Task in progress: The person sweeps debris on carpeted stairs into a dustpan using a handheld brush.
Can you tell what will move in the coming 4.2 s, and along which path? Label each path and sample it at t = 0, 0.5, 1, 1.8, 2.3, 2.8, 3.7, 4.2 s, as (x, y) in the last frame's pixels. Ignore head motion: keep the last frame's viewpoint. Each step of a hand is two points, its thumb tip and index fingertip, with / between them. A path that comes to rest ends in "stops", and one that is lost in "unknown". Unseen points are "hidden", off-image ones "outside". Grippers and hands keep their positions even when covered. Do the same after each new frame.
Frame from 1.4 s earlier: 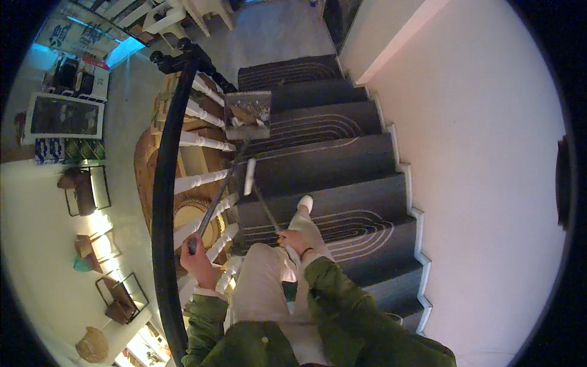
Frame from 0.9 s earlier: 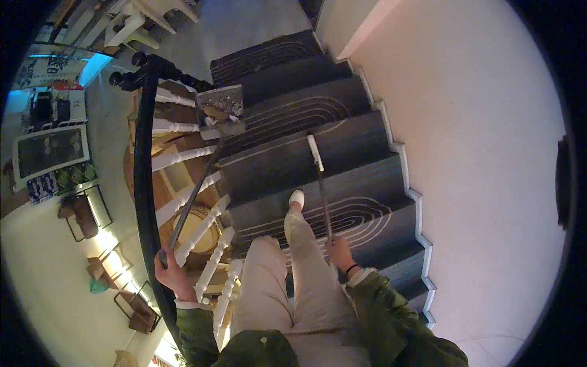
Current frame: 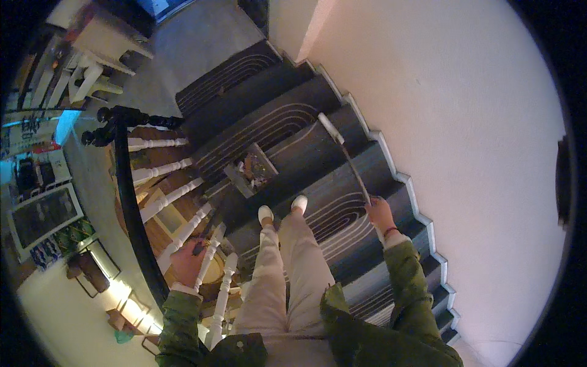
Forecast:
long-handled white-headed broom: (347, 156) (310, 181) (365, 152) (368, 179) (334, 192) (374, 179) (333, 182) (339, 170)
grey long-handled dustpan: (250, 171) (287, 171) (294, 169) (283, 174) (274, 180) (271, 181) (298, 180) (255, 194)
left hand: (203, 247)/(199, 242) (247, 226)/(242, 221) (259, 224)/(255, 219) (254, 220)/(249, 216) (253, 225)/(247, 219) (238, 230)/(235, 226) (261, 225)/(256, 220) (199, 251)/(195, 244)
right hand: (365, 203)/(367, 204) (311, 234)/(315, 230) (346, 193)/(351, 192) (369, 244)/(365, 246) (360, 259)/(356, 257) (366, 240)/(366, 243) (314, 230)/(317, 231) (347, 215)/(347, 219)

